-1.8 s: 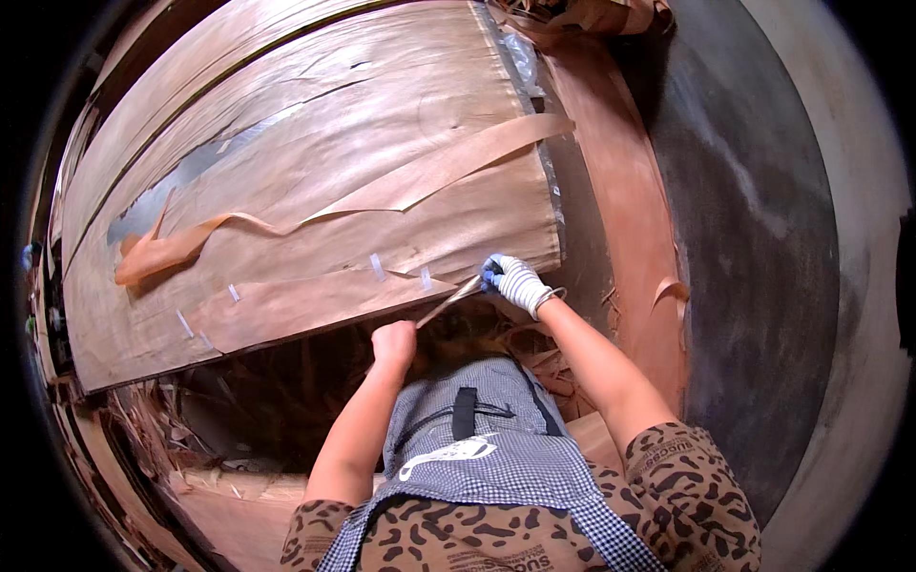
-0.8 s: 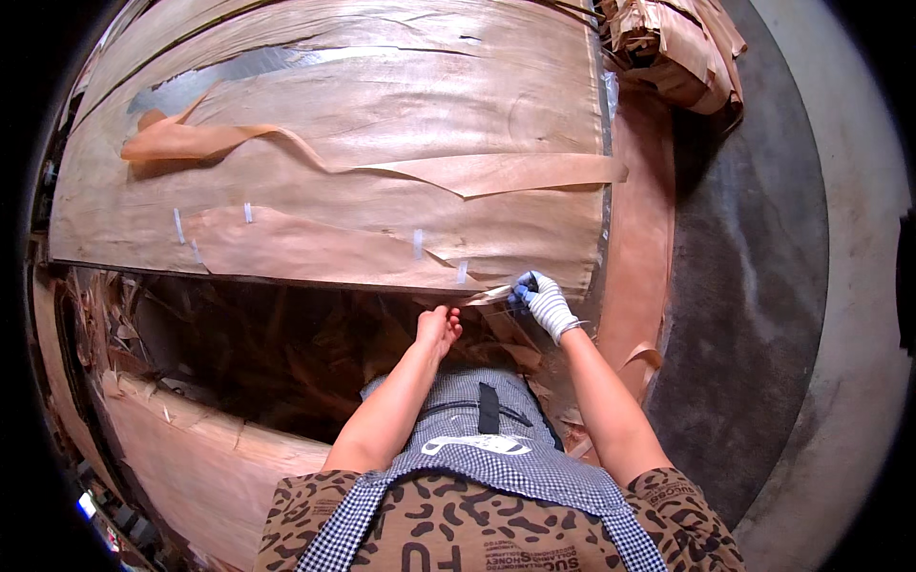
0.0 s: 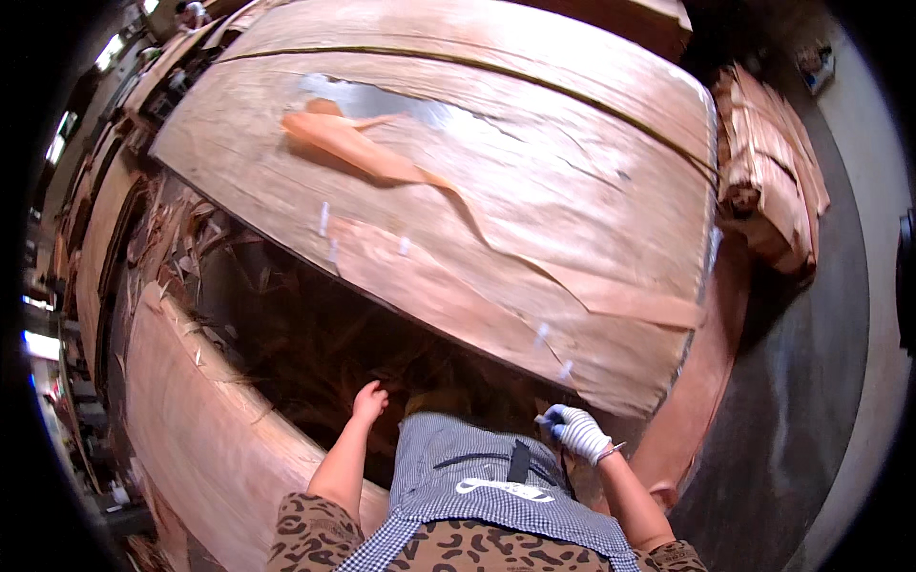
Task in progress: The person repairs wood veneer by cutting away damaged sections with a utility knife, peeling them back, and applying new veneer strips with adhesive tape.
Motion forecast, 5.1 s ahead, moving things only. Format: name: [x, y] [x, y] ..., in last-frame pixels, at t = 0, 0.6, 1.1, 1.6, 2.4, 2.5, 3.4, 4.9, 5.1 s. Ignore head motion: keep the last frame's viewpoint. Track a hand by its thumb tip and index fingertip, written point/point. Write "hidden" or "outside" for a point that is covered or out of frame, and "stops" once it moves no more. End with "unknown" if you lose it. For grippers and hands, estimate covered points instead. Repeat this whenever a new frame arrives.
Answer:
utility knife: [550, 420] [423, 153] [309, 105] [190, 82] [217, 113] [220, 107] [187, 122] [214, 101] [213, 99]
long wide veneer strip: [475, 232] [409, 153] [351, 107] [236, 87] [253, 131] [243, 132] [211, 137] [199, 126] [197, 125]
white tape strip: hidden [454, 195] hidden hidden [207, 137] [200, 138] [159, 144] [169, 142] [168, 141]
left hand: [384, 393]/[379, 381] [300, 416]/[301, 410] [224, 346]/[227, 342] [204, 375]/[209, 375] [186, 144]/[198, 141] [186, 142]/[195, 134] [178, 120]/[183, 118] [198, 111]/[199, 101] [197, 111]/[199, 101]
right hand: [545, 422]/[547, 420] [415, 159]/[418, 161] [309, 107]/[307, 102] [189, 85]/[189, 83] [214, 117]/[217, 118] [219, 109]/[220, 107] [187, 123]/[188, 119] [211, 105]/[214, 103] [211, 101]/[214, 98]

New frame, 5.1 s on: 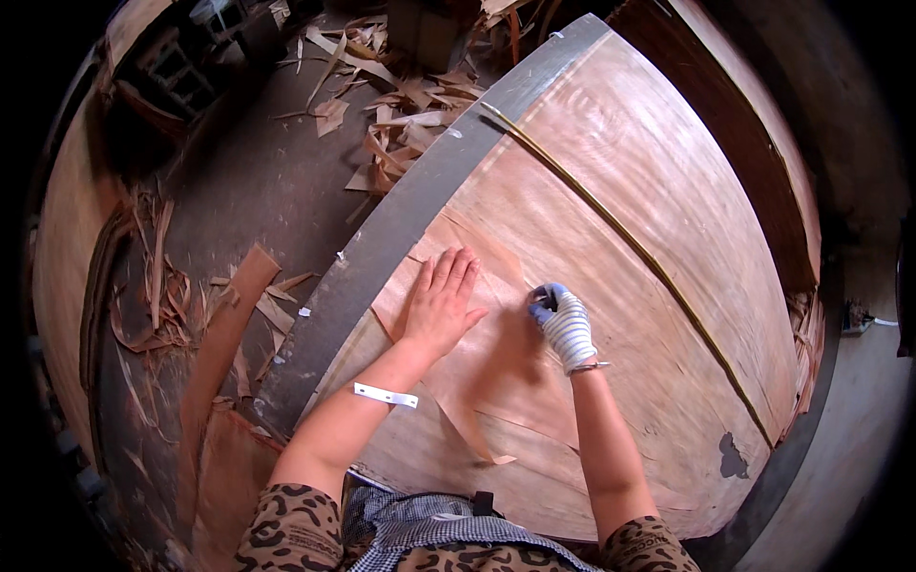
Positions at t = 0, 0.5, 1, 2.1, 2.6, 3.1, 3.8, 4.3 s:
utility knife: [544, 299] [461, 239] [538, 355] [468, 307] [555, 348] [510, 431] [532, 316] [408, 382]
long wide veneer strip: [472, 343] [477, 363] [477, 363] [477, 363] [477, 363] [467, 423] [493, 405] [493, 405]
white tape strip: [385, 395] [387, 385] [386, 377] [369, 401] [368, 388] [363, 375] [388, 375] hidden
left hand: [483, 311]/[474, 261] [455, 279]/[440, 239] [454, 278]/[437, 234] [453, 312]/[465, 278] [453, 312]/[463, 279] [458, 295]/[458, 273] [467, 296]/[467, 268] [458, 296]/[460, 267]
right hand: [536, 303]/[541, 290] [469, 255]/[479, 250] [547, 368]/[552, 366] [479, 316]/[485, 314] [547, 362]/[560, 354] [513, 452]/[511, 441] [525, 332]/[525, 313] [405, 432]/[401, 418]

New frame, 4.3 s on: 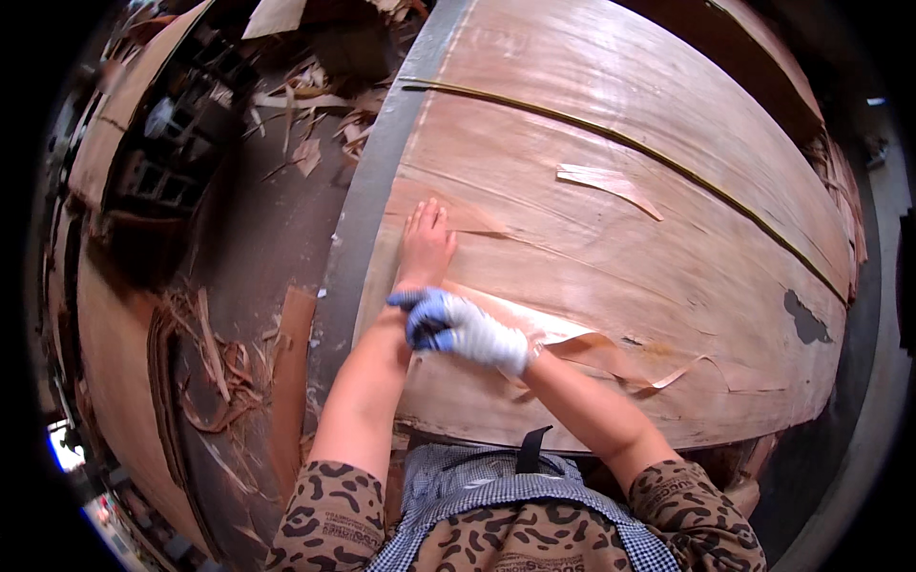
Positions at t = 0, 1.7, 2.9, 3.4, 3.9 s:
utility knife: [405, 302] [438, 206] [435, 328] [603, 369] [703, 509]
long wide veneer strip: [530, 329] [530, 329] [539, 310] [538, 325] [628, 452]
white tape strip: hidden [443, 264] [407, 331] [414, 383] [528, 460]
left hand: [451, 235]/[442, 210] [410, 211]/[420, 191] [504, 284]/[522, 260] [493, 315]/[512, 272] [608, 434]/[618, 427]
right hand: [418, 350]/[410, 337] [428, 212]/[430, 217] [427, 328]/[445, 323] [608, 376]/[612, 377] [699, 510]/[707, 507]

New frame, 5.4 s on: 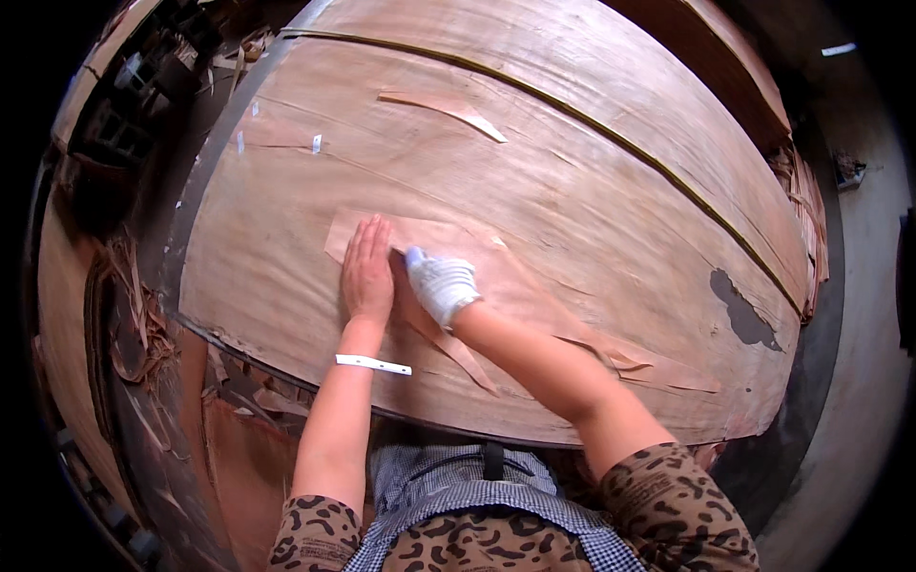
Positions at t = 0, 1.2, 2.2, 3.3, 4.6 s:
utility knife: [404, 256] [550, 314] [501, 353] [438, 280] [486, 363]
long wide veneer strip: [465, 286] [426, 439] stops
white tape strip: [374, 363] [378, 368] [319, 459] hidden hidden
left hand: [384, 251]/[383, 223] [423, 268]/[391, 221] [442, 382]/[443, 368] [407, 292]/[422, 265] [305, 317]/[275, 303]
right hand: [419, 269]/[428, 268] [549, 320]/[555, 313] [494, 373]/[487, 362] [436, 277]/[444, 278] [474, 377]/[477, 358]

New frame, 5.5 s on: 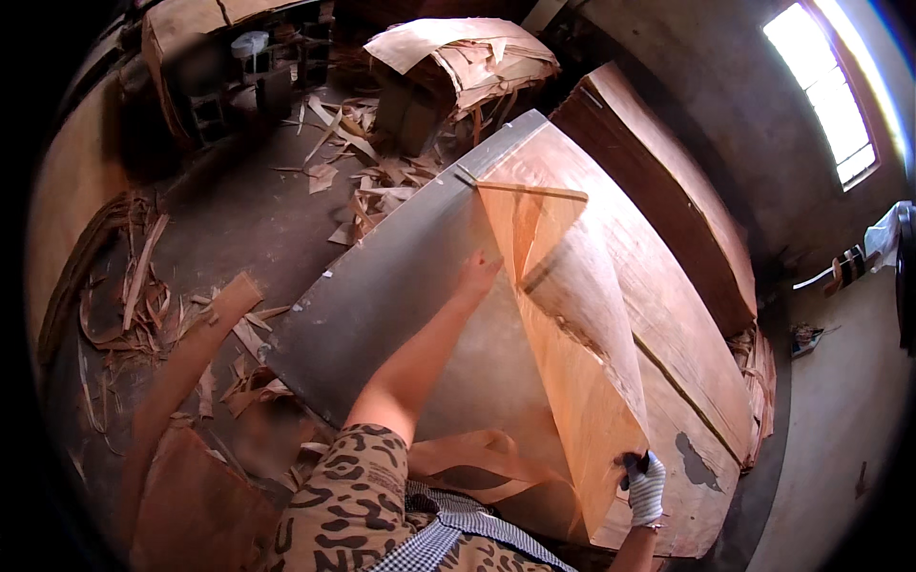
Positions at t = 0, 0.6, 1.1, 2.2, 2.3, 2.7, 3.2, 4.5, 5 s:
utility knife: [634, 462] [604, 485] [582, 491] outside outside outside outside [698, 513] [677, 506]
large veneer sheet: [594, 357] [595, 343] [567, 362] [690, 488] stops
tapered veneer strip: [638, 491] [638, 491] [638, 491] [638, 491] [638, 491] [638, 491] [644, 488] [688, 509] [691, 506]
left hand: [500, 259]/[482, 253] [512, 251]/[503, 249] [363, 201]/[358, 204] [294, 463]/[282, 457] [324, 477]/[312, 461] [547, 537]/[537, 529] [628, 476]/[633, 471] [678, 500]/[679, 499] [670, 501]/[677, 492]
right hand: [627, 456]/[623, 461] [596, 481]/[596, 482] [574, 486]/[579, 488] outside outside outside outside [698, 515]/[698, 511] [678, 512]/[678, 508]

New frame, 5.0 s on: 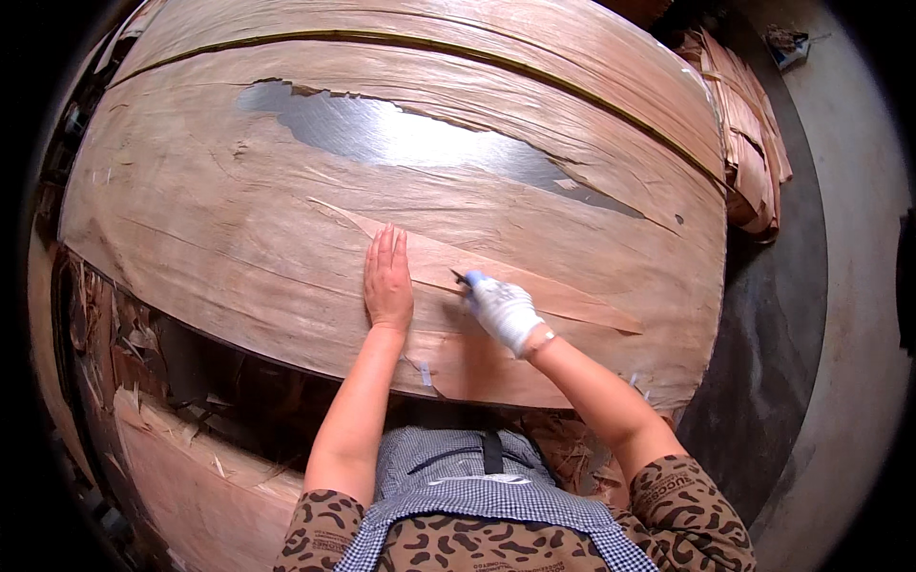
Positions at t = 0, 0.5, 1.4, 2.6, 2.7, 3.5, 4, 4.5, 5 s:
utility knife: [464, 280] [466, 292] [549, 311] [508, 271] [508, 271] [506, 264] [574, 298] [623, 485] [677, 460]
tapered veneer strip: [479, 277] [479, 277] [479, 277] [479, 277] [491, 276] [448, 354] hidden hidden hidden
left hand: [404, 260]/[398, 231] [437, 263]/[404, 226] [443, 273]/[400, 228] [482, 301]/[487, 296] [484, 299]/[487, 293] [336, 426]/[334, 420] [363, 444]/[349, 440] [597, 459]/[597, 448] [687, 407]/[682, 402]
right hand: [472, 296]/[473, 287] [482, 299]/[485, 296] [557, 317]/[559, 312] [511, 284]/[518, 280] [512, 283]/[519, 279] [511, 277]/[515, 272] [564, 310]/[561, 303] [618, 486]/[618, 482] [677, 461]/[678, 454]

